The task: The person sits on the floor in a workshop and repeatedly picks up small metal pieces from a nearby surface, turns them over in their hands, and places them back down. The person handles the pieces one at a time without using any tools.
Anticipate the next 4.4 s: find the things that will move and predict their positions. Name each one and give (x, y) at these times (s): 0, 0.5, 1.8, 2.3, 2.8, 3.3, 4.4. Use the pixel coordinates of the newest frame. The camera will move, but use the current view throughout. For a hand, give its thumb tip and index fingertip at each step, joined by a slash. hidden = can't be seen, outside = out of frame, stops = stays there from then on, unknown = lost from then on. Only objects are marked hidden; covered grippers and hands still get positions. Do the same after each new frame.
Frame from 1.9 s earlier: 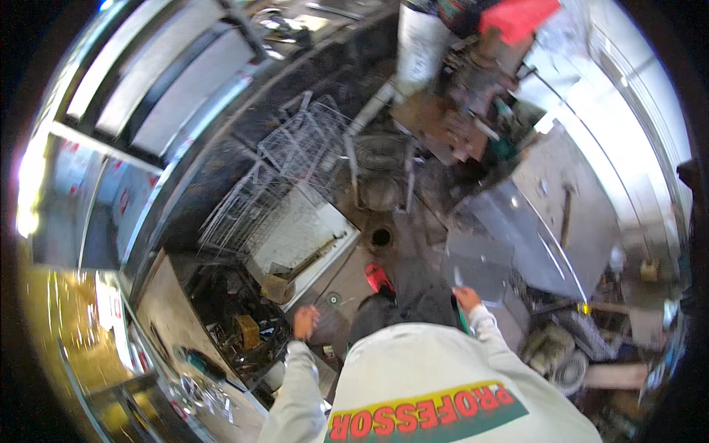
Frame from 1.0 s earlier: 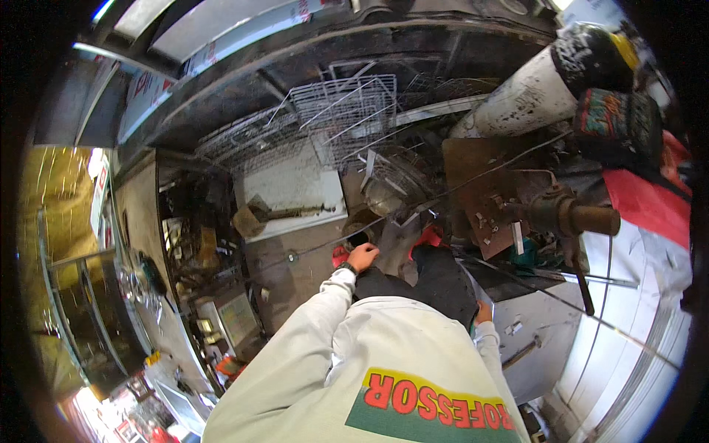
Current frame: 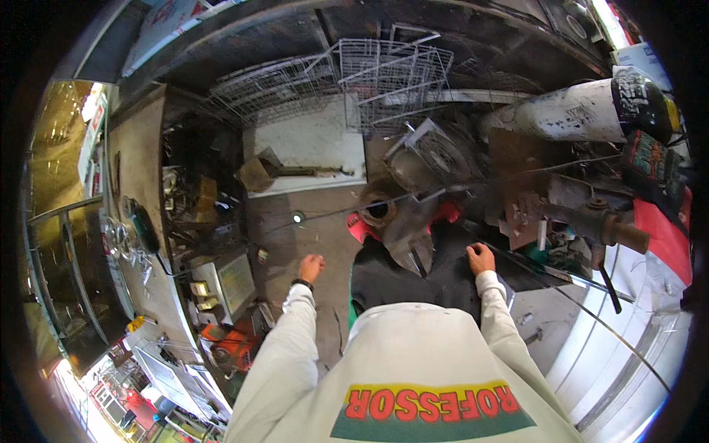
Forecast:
small square metal piece: hidden hidden (520, 319) (519, 317) (521, 331) (500, 314) (505, 332)
left hand: (320, 255)/(321, 257) (395, 271)/(366, 258) (376, 210)/(357, 192) (399, 215)/(381, 190) (418, 222)/(408, 202) (492, 310)/(495, 304) (494, 331)/(505, 325)
right hand: (467, 247)/(469, 247) (466, 263)/(480, 238) (500, 299)/(499, 294) (515, 316)/(517, 318) (514, 332)/(518, 335) (488, 320)/(496, 320) (499, 328)/(507, 329)

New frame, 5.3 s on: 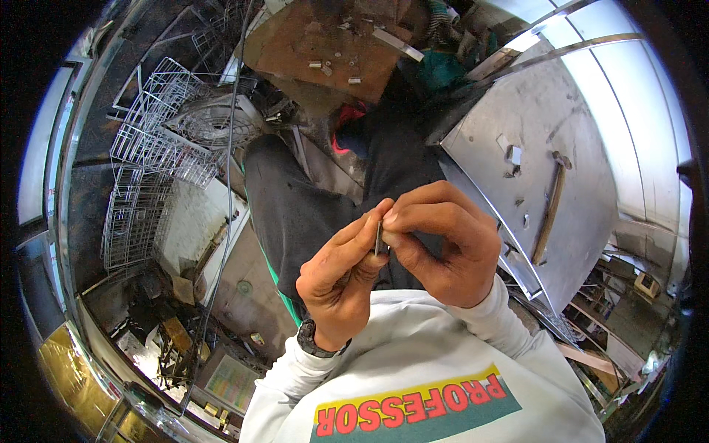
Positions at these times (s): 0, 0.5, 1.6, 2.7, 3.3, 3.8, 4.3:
small square metal piece: (378, 237) (364, 242) (349, 223) (362, 237) (369, 217) (415, 184) (477, 183)
left hand: (386, 256)/(379, 219) (377, 255)/(368, 221) (335, 237)/(334, 211) (366, 256)/(354, 238) (362, 243)/(353, 222) (402, 212)/(397, 194) (452, 213)/(454, 185)
right hand: (391, 235)/(392, 224) (378, 242)/(380, 226) (380, 216)/(376, 202) (373, 231)/(375, 219) (382, 223)/(381, 208) (421, 190)/(427, 172) (477, 178)/(486, 165)

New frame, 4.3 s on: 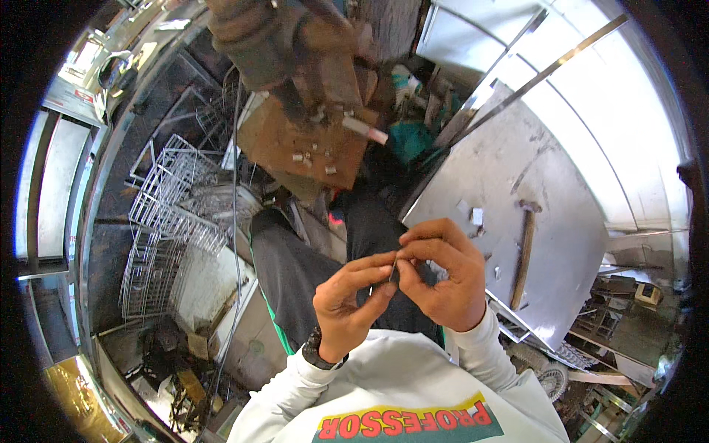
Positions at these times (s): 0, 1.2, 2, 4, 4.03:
small square metal piece: (393, 271) (291, 291) (302, 293) (300, 324) (300, 323)
left hand: (391, 289)/(386, 270) (287, 290)/(297, 266) (286, 290)/(305, 267) (323, 337)/(312, 320) (324, 335)/(312, 319)
right hand: (402, 263)/(406, 253) (334, 301)/(335, 285) (372, 335)/(366, 326) (322, 318)/(316, 308) (321, 317)/(316, 307)

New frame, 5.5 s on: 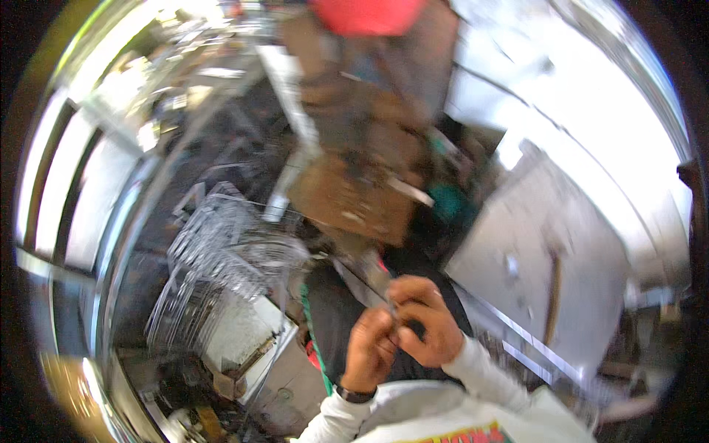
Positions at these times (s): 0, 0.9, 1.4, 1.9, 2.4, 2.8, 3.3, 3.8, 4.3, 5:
small square metal piece: (394, 319) (470, 263) (468, 268) (466, 277) stops
small square metal piece: (512, 264) (514, 266) (476, 293) (388, 317) (385, 348) (394, 349) (387, 345) (383, 330) (391, 347) (392, 370)
left hand: (379, 318)/(388, 309) (468, 262)/(465, 255) (458, 289)/(463, 281) (381, 316)/(384, 295) (393, 354)/(388, 336) (402, 351)/(395, 334) (392, 351)/(385, 335) (363, 330)/(375, 315) (384, 355)/(386, 319) (394, 387)/(391, 355)
right hand: (399, 333)/(397, 318) (506, 277)/(511, 267) (483, 300)/(484, 294) (405, 328)/(402, 318) (398, 338)/(402, 328) (405, 339)/(408, 332) (398, 338)/(399, 331) (404, 325)/(403, 316) (404, 343)/(404, 334) (404, 360)/(406, 353)

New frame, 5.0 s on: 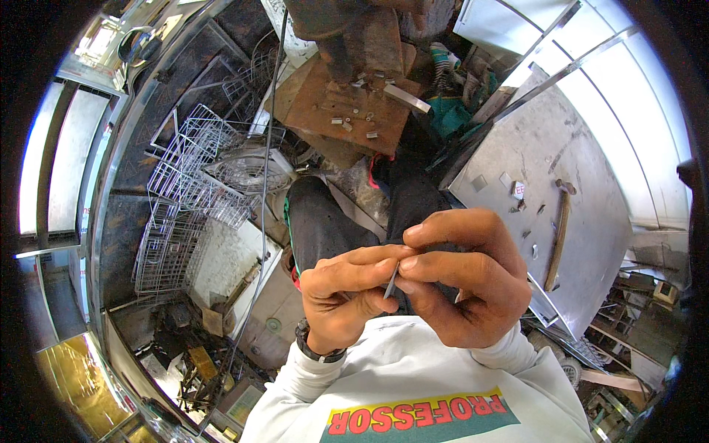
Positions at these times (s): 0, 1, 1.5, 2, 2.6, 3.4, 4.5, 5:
small square metal piece: (391, 280) (395, 280) (392, 266) (393, 264) (394, 241) (476, 183) (484, 182) (484, 182)
small square metal piece: hidden hidden hidden hidden hidden hidden (430, 216) (431, 246)
left hand: (389, 312)/(387, 267) (391, 292)/(395, 275) (384, 297)/(381, 267) (391, 288)/(386, 261) (374, 270)/(380, 238) (473, 190)/(477, 172) (420, 224)/(430, 199) (426, 263)/(437, 227)
right hand: (403, 275)/(409, 262) (405, 276)/(407, 262) (402, 270)/(407, 255) (403, 267)/(405, 253) (406, 245)/(414, 231) (541, 213)/(541, 203) (445, 234)/(450, 218) (444, 247)/(448, 232)

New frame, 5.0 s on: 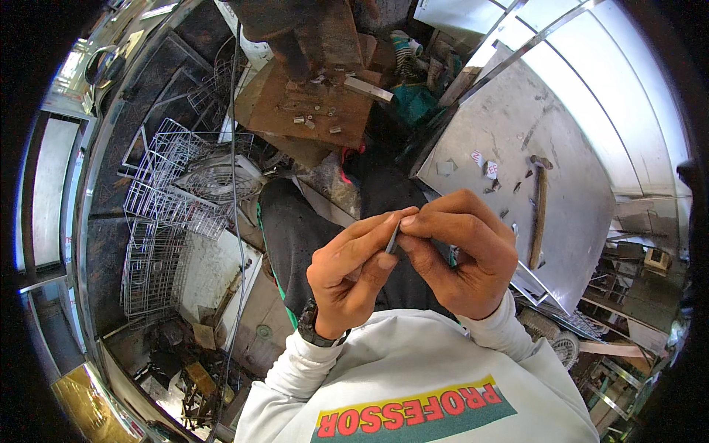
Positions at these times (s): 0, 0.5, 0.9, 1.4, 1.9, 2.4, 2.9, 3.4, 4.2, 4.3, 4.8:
small square metal piece: (393, 238) (396, 243) (390, 242) (378, 235) (382, 239) (378, 238) (370, 231) (372, 238) (366, 232) stops
left hand: (392, 256)/(398, 217) (397, 259)/(400, 224) (390, 254)/(392, 222) (381, 254)/(378, 220) (383, 256)/(384, 220) (377, 249)/(379, 217) (370, 253)/(368, 218) (375, 253)/(373, 219) (370, 251)/(365, 214) (371, 249)/(365, 214) (368, 245)/(367, 212)
right hand: (408, 237)/(408, 222) (407, 242)/(412, 225) (402, 240)/(403, 224) (390, 236)/(400, 221) (393, 239)/(399, 220) (391, 238)/(394, 222) (381, 232)/(389, 213) (385, 239)/(387, 220) (377, 233)/(380, 217) stops

